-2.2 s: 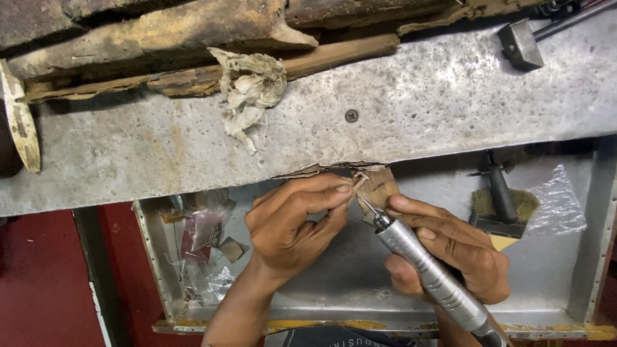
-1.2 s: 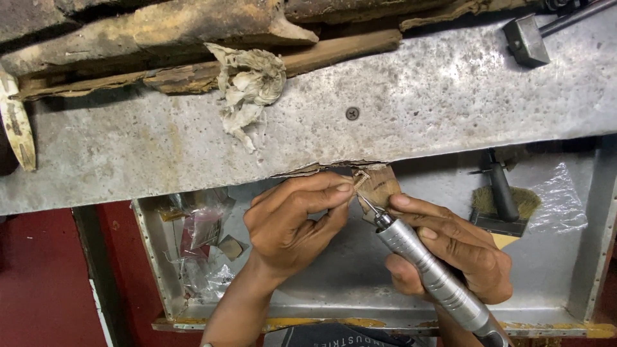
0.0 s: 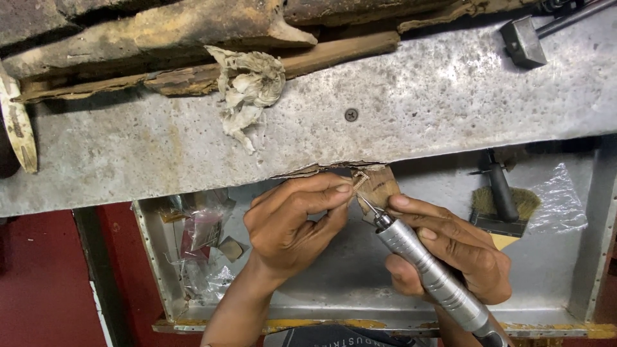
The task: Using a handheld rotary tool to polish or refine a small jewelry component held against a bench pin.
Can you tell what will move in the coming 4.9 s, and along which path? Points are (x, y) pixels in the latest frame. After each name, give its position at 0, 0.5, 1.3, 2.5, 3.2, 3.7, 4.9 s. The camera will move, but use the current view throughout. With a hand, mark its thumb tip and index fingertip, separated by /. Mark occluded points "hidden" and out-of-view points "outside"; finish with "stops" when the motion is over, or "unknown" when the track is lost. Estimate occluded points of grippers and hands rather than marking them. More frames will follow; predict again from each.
silver rotary tool handpiece: (433, 275) (432, 274) (440, 276) (447, 305) (426, 287) (455, 278) (442, 300)
small gold jewelry component: (361, 181) (360, 181) (359, 185) hidden (345, 204) (344, 201) (354, 226)
left hand: (350, 195)/(342, 193) (349, 195)/(343, 192) (343, 197)/(341, 189) (354, 261)/(352, 245) (341, 211)/(346, 193) (339, 207)/(346, 191) (362, 230)/(358, 216)
right hand: (392, 265)/(420, 234) (389, 264)/(419, 233) (404, 273)/(425, 233) (404, 323)/(420, 262) (387, 283)/(413, 244) (419, 276)/(450, 242) (397, 310)/(416, 256)

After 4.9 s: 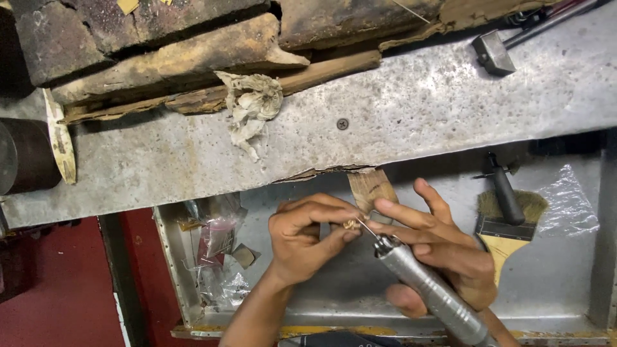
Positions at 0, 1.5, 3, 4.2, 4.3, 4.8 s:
silver rotary tool handpiece: (430, 289) (415, 276) (413, 273) stops
small gold jewelry component: (352, 225) (342, 202) stops
left hand: (359, 229)/(354, 215) (333, 206)/(345, 200) stops
right hand: (389, 300)/(405, 249) (373, 274)/(400, 232) (370, 274)/(397, 232) (368, 273)/(397, 232) (370, 271)/(400, 233) (371, 269)/(395, 229)

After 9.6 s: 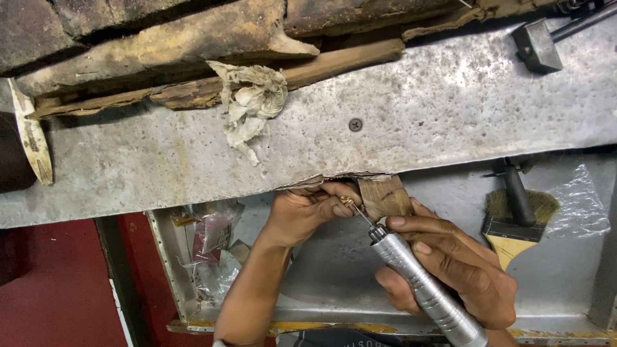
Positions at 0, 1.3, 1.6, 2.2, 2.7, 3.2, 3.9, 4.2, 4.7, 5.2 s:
silver rotary tool handpiece: (427, 287) (426, 286) (425, 287) (455, 304) outside (503, 346) (430, 303) (425, 294) (420, 289) (422, 284)
small gold jewelry component: (348, 202) (347, 202) (347, 202) (351, 212) (385, 293) (410, 288) (374, 199) stops
left hand: (341, 208)/(353, 198) (341, 207)/(353, 197) (338, 206)/(351, 198) (347, 218)/(351, 204) (379, 311)/(387, 281) (403, 300)/(398, 278) (362, 211)/(353, 199) (359, 213)/(352, 200) stops
right hand: (380, 281)/(417, 243) (379, 282)/(415, 242) (379, 281)/(415, 244) (417, 312)/(439, 259) (402, 316)/(454, 329) (424, 302)/(479, 314) (401, 296)/(432, 266) (397, 287)/(424, 258) (394, 283)/(421, 257) (398, 280)/(425, 249)

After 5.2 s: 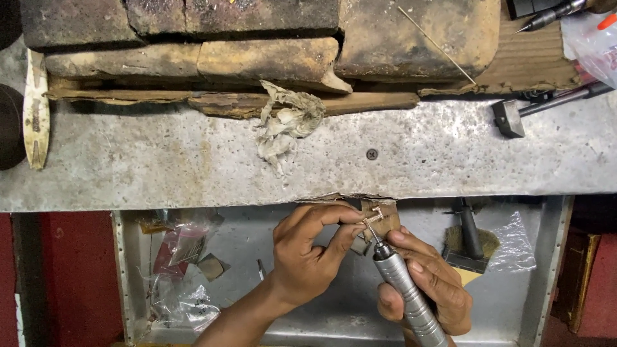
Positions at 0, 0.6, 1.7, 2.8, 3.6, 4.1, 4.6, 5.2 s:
silver rotary tool handpiece: (407, 295) (408, 295) (407, 296) (408, 294) (409, 295) (410, 296) (417, 299) (418, 302)
right hand: (385, 291)/(412, 264) (383, 287)/(413, 261) (379, 285)/(412, 259) (386, 296)/(414, 264) (385, 294)/(413, 263) (389, 299)/(412, 263) (398, 301)/(420, 267) (400, 298)/(418, 267)

